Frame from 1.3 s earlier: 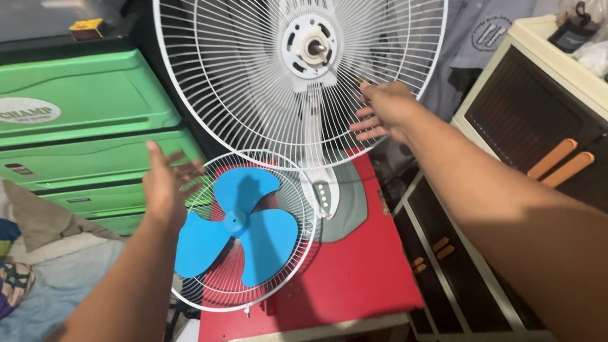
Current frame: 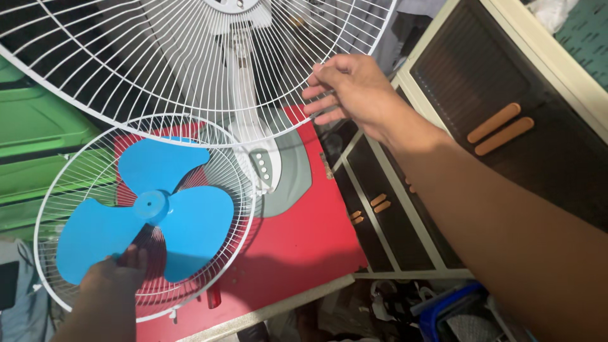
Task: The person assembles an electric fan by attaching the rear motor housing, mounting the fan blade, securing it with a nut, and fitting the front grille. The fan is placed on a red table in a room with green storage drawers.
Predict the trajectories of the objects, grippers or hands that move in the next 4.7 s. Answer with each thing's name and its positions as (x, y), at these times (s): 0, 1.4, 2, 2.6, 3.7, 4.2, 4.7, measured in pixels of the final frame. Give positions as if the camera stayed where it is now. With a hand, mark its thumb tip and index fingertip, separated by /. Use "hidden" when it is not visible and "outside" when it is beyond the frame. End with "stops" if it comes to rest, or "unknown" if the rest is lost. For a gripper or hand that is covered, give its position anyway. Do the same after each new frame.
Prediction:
blue three-bladed fan propeller: (151, 206) outside hidden outside (216, 25) outside outside
left hand: (107, 252)/(112, 248) outside unknown
right hand: (319, 67)/(311, 78) (154, 127)/(159, 127) outside (171, 34)/(202, 49) (253, 29)/(254, 50) outside outside

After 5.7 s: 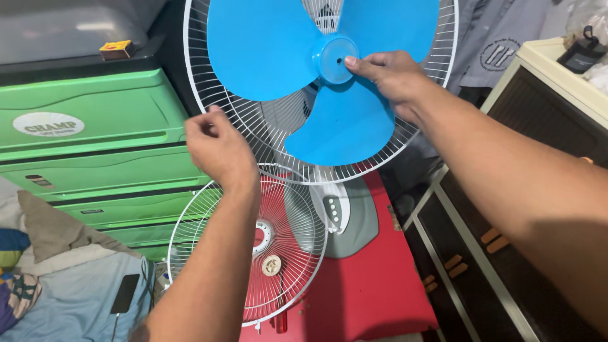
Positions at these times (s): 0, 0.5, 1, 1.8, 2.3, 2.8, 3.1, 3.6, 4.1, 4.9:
blue three-bladed fan propeller: (337, 60) (356, 65) (362, 66) (362, 62) (362, 64) (363, 67) (366, 68) (356, 71) (345, 75) (338, 80)
left hand: (217, 105)/(221, 119) (347, 102)/(328, 84) (342, 83)/(331, 80) (349, 78)/(342, 73) (349, 78)/(339, 73) (349, 80)/(338, 76) (350, 79)/(335, 73) (327, 111)/(306, 110) (255, 144)/(237, 134) (256, 158)/(255, 136)
right hand: (347, 60)/(353, 69) (368, 67)/(361, 78) (372, 67)/(368, 77) (373, 64)/(366, 74) (373, 67)/(367, 76) (375, 71)/(368, 81) (375, 71)/(367, 80) (365, 73)/(363, 83) (355, 77)/(356, 87) (347, 80)/(351, 91)

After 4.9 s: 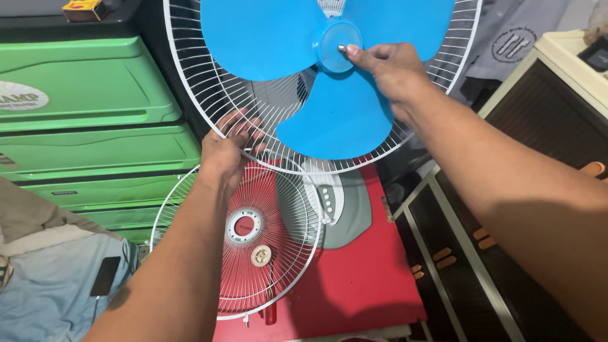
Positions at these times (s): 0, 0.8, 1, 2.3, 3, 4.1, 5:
blue three-bladed fan propeller: (339, 48) (346, 37) (342, 42) hidden (347, 41) stops
left hand: (244, 135)/(244, 112) (247, 129)/(240, 124) (247, 134)/(244, 119) (241, 135)/(241, 122) (241, 137)/(242, 125) (205, 119)/(224, 125) (219, 199)/(222, 209)
right hand: (348, 50)/(351, 63) (351, 61)/(377, 21) (324, 96)/(328, 83) unknown

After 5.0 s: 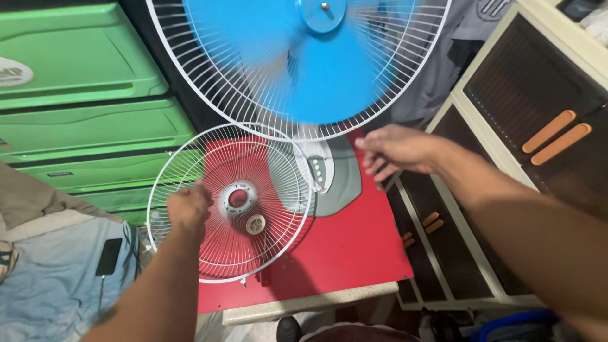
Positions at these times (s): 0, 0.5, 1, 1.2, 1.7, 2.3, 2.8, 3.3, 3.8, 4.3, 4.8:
round white plastic blade nut: (256, 224) (256, 224) hidden hidden hidden hidden hidden (253, 198) (252, 136) (170, 88) (197, 74)
round white wire front grille: (237, 198) (237, 198) (237, 198) (237, 198) (247, 193) (248, 187) (246, 192) (237, 207) stops
left hand: (204, 183)/(208, 193) (256, 230)/(244, 209) (272, 221)/(273, 209) (269, 221)/(272, 210) (247, 199)/(243, 206) (273, 215)/(275, 219) (252, 198)/(261, 205) (250, 183)/(259, 190) (254, 125)/(251, 118) (181, 84)/(168, 66) (201, 61)/(177, 38)
right hand: (356, 144)/(366, 156) (345, 188)/(344, 189) (337, 231)/(332, 218) (333, 240)/(326, 224) (311, 254)/(304, 226) (313, 264)/(294, 254) (317, 246)/(304, 236) (357, 194)/(356, 199) (378, 75)/(376, 81) outside outside/(353, 9)

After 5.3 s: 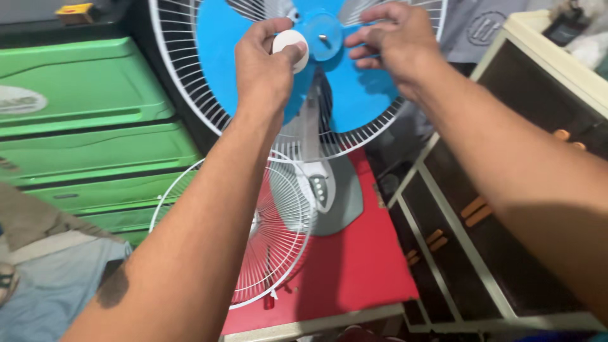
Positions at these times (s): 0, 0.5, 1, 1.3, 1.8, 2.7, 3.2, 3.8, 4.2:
round white plastic blade nut: (290, 51) (318, 46) (314, 35) (325, 40) (327, 40) (334, 36) (333, 35) (331, 40) (324, 42)
left hand: (299, 46)/(287, 22) (319, 50)/(309, 29) (312, 39)/(298, 25) (325, 46)/(312, 26) (326, 46)/(310, 35) (331, 45)/(307, 41) (308, 34)/(300, 27) (305, 54)/(305, 58) (239, 45)/(253, 53)
right hand: (366, 32)/(363, 22) (358, 42)/(356, 42) (354, 52)/(352, 59) (345, 47)/(344, 40) (343, 41)/(345, 33) (331, 55)/(350, 23) (327, 49)/(357, 36) (343, 20)/(332, 64) (339, 29)/(316, 65)

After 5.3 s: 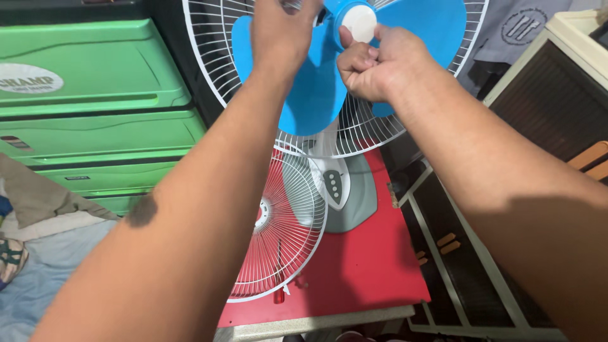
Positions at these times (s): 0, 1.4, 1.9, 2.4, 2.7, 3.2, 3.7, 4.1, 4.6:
left hand: (324, 1)/(301, 7) (335, 1)/(331, 38) (313, 1)/(329, 52) outside/(325, 49) (303, 4)/(323, 52) (302, 10)/(323, 52) (302, 11)/(323, 49) (299, 9)/(322, 45) (290, 9)/(314, 41)
right hand: (375, 26)/(345, 35) (355, 8)/(370, 37) (380, 1)/(342, 53) (356, 45)/(377, 3) (361, 3)/(369, 43) (346, 38)/(379, 32) (353, 47)/(364, 18) (339, 58)/(344, 23) (356, 32)/(373, 14)

